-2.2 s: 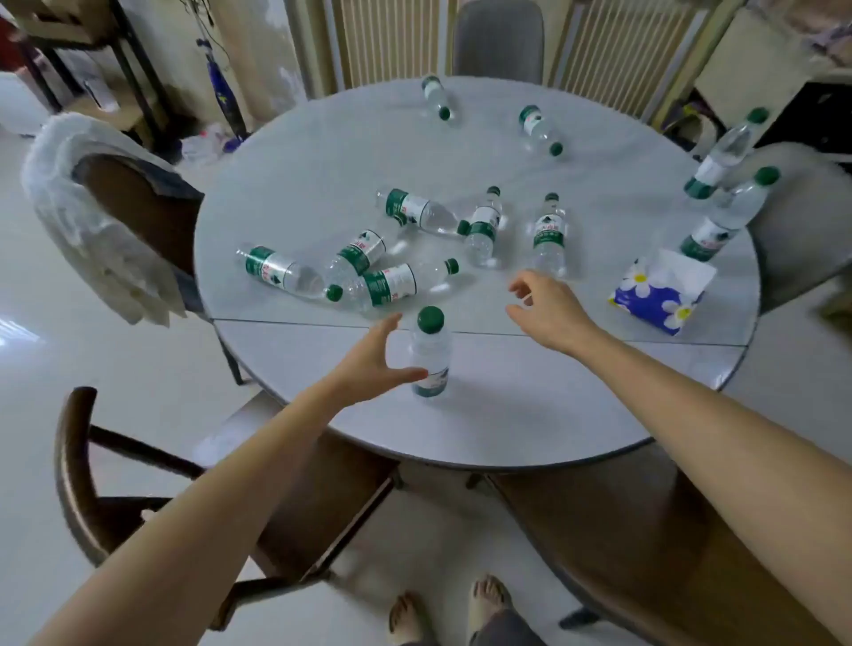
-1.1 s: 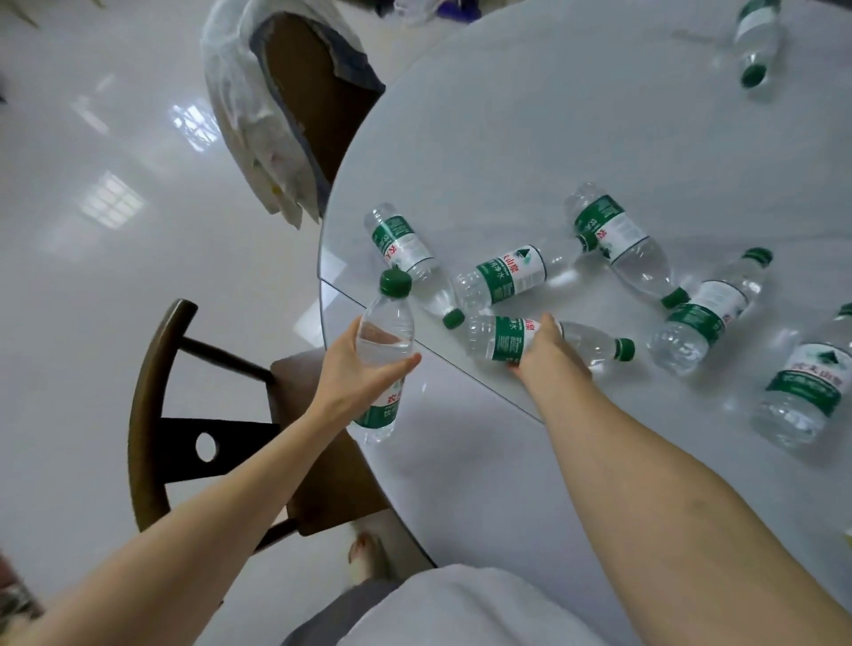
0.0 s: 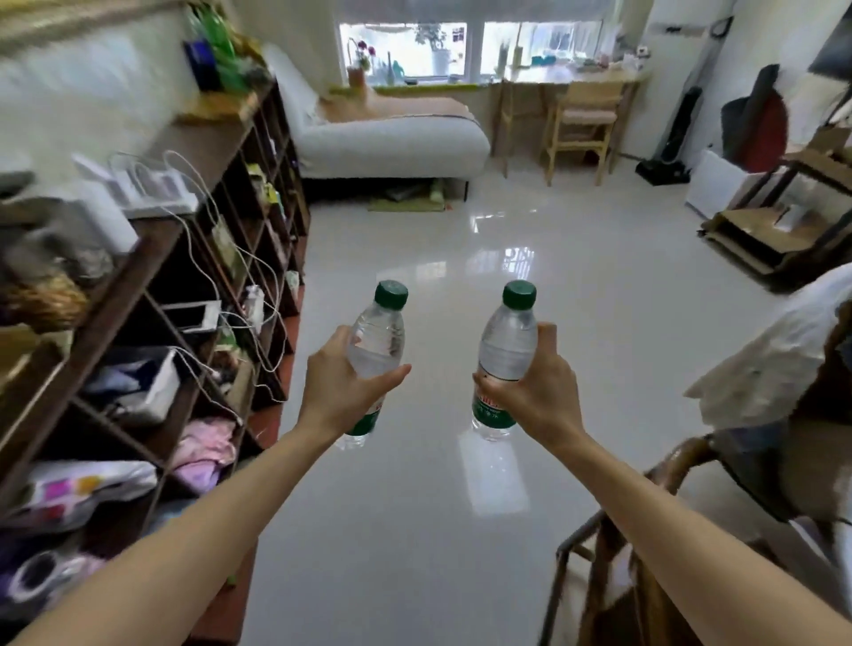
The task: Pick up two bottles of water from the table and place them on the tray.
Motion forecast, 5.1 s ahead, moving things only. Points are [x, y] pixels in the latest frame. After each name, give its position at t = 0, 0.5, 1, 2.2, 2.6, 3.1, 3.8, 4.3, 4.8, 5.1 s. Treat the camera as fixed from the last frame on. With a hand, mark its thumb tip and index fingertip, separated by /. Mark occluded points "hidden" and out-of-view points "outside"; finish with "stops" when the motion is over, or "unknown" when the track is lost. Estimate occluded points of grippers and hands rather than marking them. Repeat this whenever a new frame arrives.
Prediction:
green-capped water bottle: [373, 362] [277, 229] [259, 134] [216, 57] [190, 63] [183, 76] [186, 88] stops
green-capped water bottle: [505, 360] [366, 218] [319, 136] [255, 65] [209, 76] [183, 104] [181, 116] [183, 117] [182, 122] [176, 122]
left hand: [410, 366]/[373, 348] [300, 214]/[277, 215] [276, 120]/[262, 120] [225, 47]/[217, 45] [198, 51]/[188, 48] [188, 59]/[173, 60] [206, 83]/[188, 80] [204, 82]/[183, 76] [206, 84]/[182, 76] [206, 92]/[193, 89]
right hand: [475, 376]/[521, 339] [346, 222]/[365, 191] [301, 131]/[312, 106] [247, 46]/[249, 33] [212, 53]/[207, 41] [196, 71]/[181, 60] [204, 83]/[189, 78] [205, 82]/[190, 76] [207, 85]/[191, 79] [219, 85]/[212, 85]

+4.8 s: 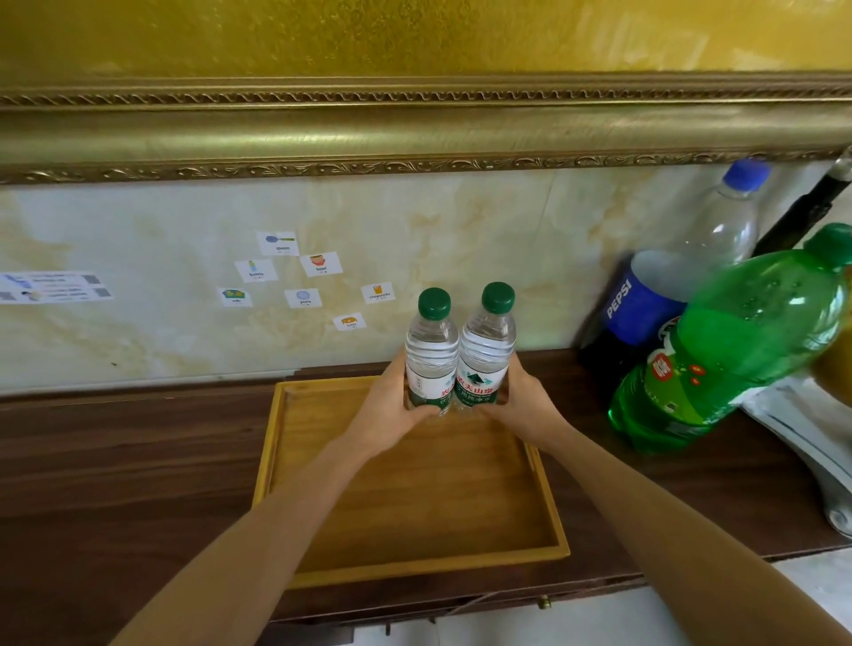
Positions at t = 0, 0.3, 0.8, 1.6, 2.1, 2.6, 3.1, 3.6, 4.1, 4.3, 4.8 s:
left hand: [447, 408]/[429, 344] [367, 439]/[364, 398] outside unknown
right hand: [466, 407]/[483, 352] [503, 433]/[501, 410] outside unknown

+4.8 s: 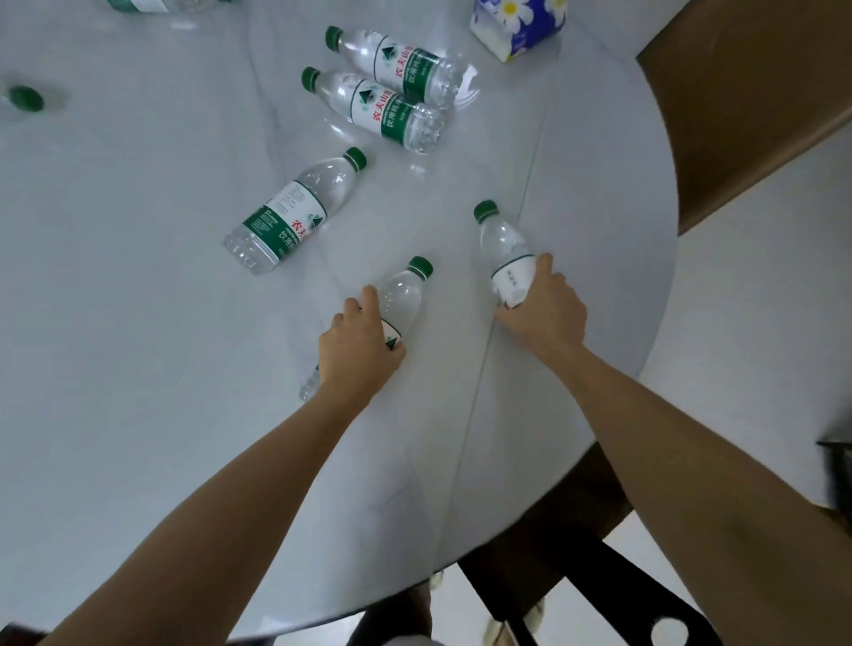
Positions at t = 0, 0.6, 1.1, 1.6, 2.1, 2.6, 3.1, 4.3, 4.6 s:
green-capped water bottle: [375, 328] [752, 531] hidden hidden hidden hidden hidden hidden hidden
green-capped water bottle: [513, 266] outside hidden hidden hidden hidden hidden hidden hidden
left hand: [399, 339]/[368, 294] [821, 559]/[781, 482] unknown
right hand: [498, 307]/[542, 263] outside unknown

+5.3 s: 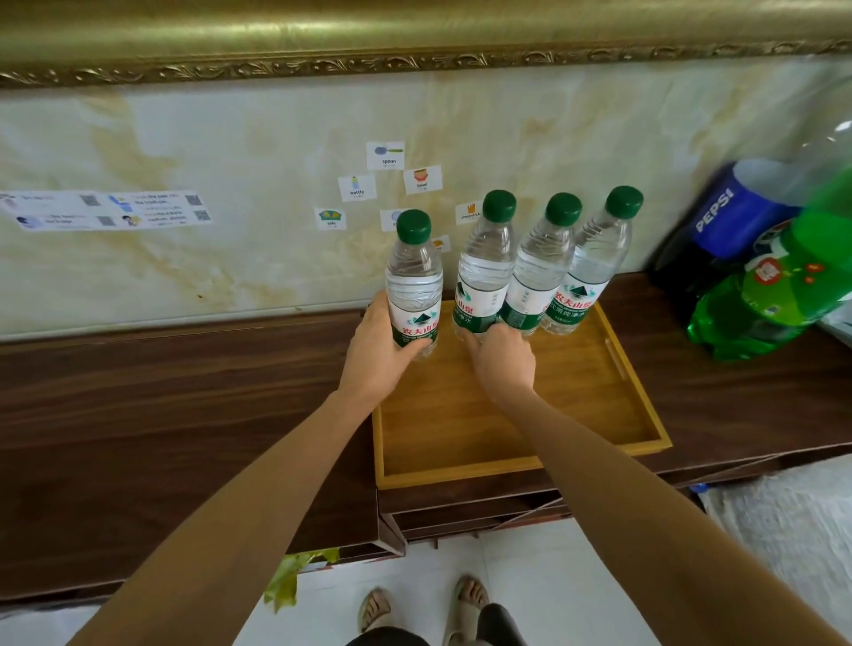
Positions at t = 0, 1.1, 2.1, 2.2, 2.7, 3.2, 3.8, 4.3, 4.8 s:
left hand: [432, 337]/[403, 291] [401, 356]/[386, 313] unknown
right hand: [463, 327]/[488, 345] [474, 362]/[485, 350] unknown

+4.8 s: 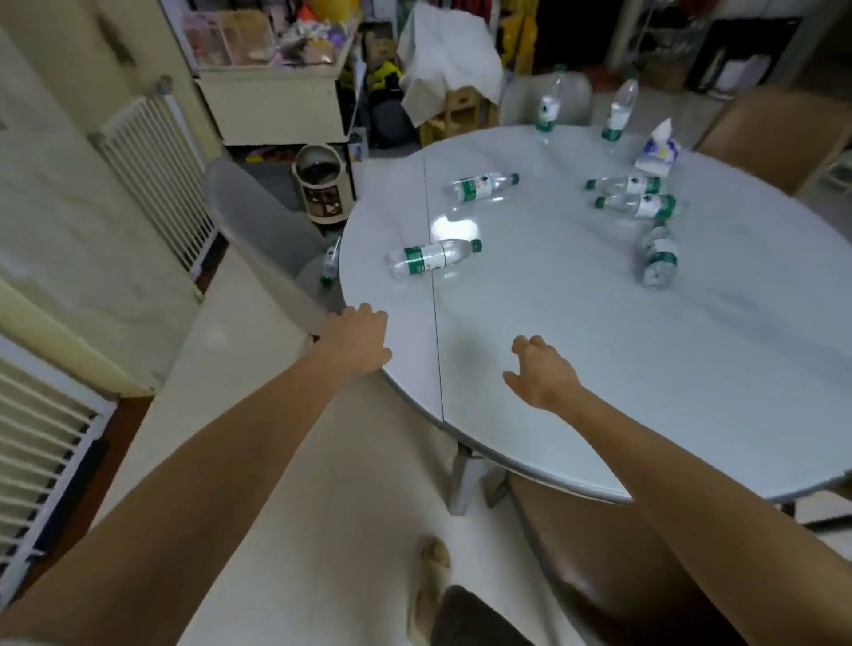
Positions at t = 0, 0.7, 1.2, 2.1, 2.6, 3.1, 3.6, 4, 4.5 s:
green-capped water bottle: [434, 256] [435, 259] [446, 260] [489, 247] [475, 266] [386, 608] hidden hidden hidden
green-capped water bottle: [482, 187] [482, 187] [482, 187] [468, 205] [469, 213] [478, 458] outside hidden hidden
left hand: [386, 346]/[375, 329] [401, 219]/[401, 207] [416, 198]/[423, 190] [469, 205]/[478, 186] [469, 212]/[491, 196] [464, 485]/[548, 461] outside unknown
right hand: [506, 369]/[517, 347] [431, 241]/[465, 248] [433, 236]/[465, 243] [480, 220]/[507, 226] [464, 235]/[484, 248] [408, 545]/[405, 641] unknown

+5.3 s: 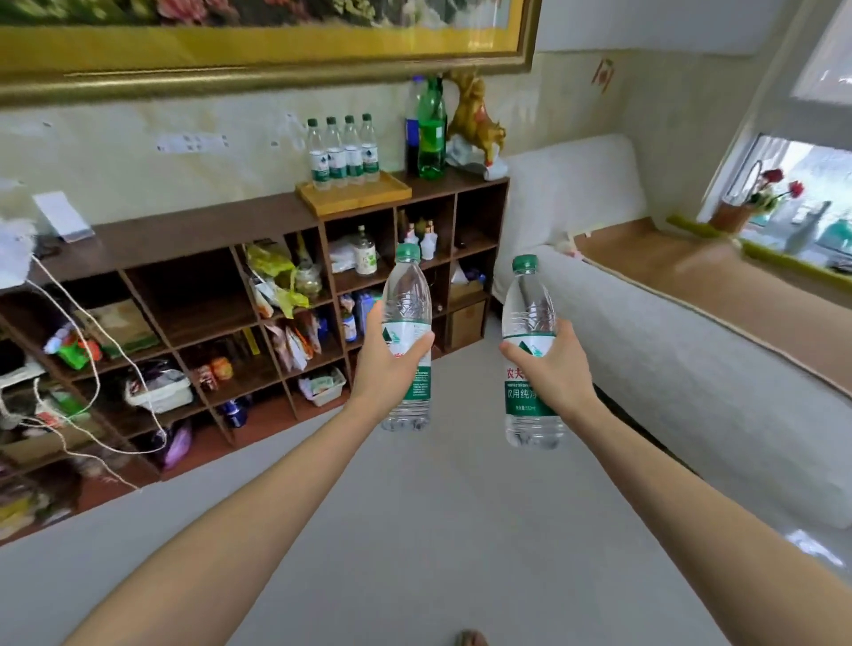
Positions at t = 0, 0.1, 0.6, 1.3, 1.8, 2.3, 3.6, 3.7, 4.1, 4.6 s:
green-capped water bottle: [530, 353] [513, 319] [433, 238] [387, 172] [377, 180] [377, 187] [372, 184] [372, 183] [377, 189] [377, 189]
green-capped water bottle: [406, 338] [405, 301] [368, 212] [349, 149] [352, 157] [351, 168] [355, 166] stops
left hand: [429, 332]/[395, 297] [426, 286]/[393, 259] [380, 190]/[347, 185] [366, 147]/[343, 138] [367, 154]/[348, 144] [366, 176]/[349, 163] [368, 176]/[352, 166] [368, 177]/[352, 167] [360, 177]/[351, 173] [279, 229]/[267, 231]
right hand: [500, 343]/[534, 329] [486, 297]/[515, 283] [410, 198]/[431, 197] [383, 148]/[387, 134] [372, 152]/[378, 141] [378, 175]/[382, 166] [376, 172]/[381, 164] [376, 172]/[381, 164] [383, 168]/[381, 168] [287, 213]/[277, 211]

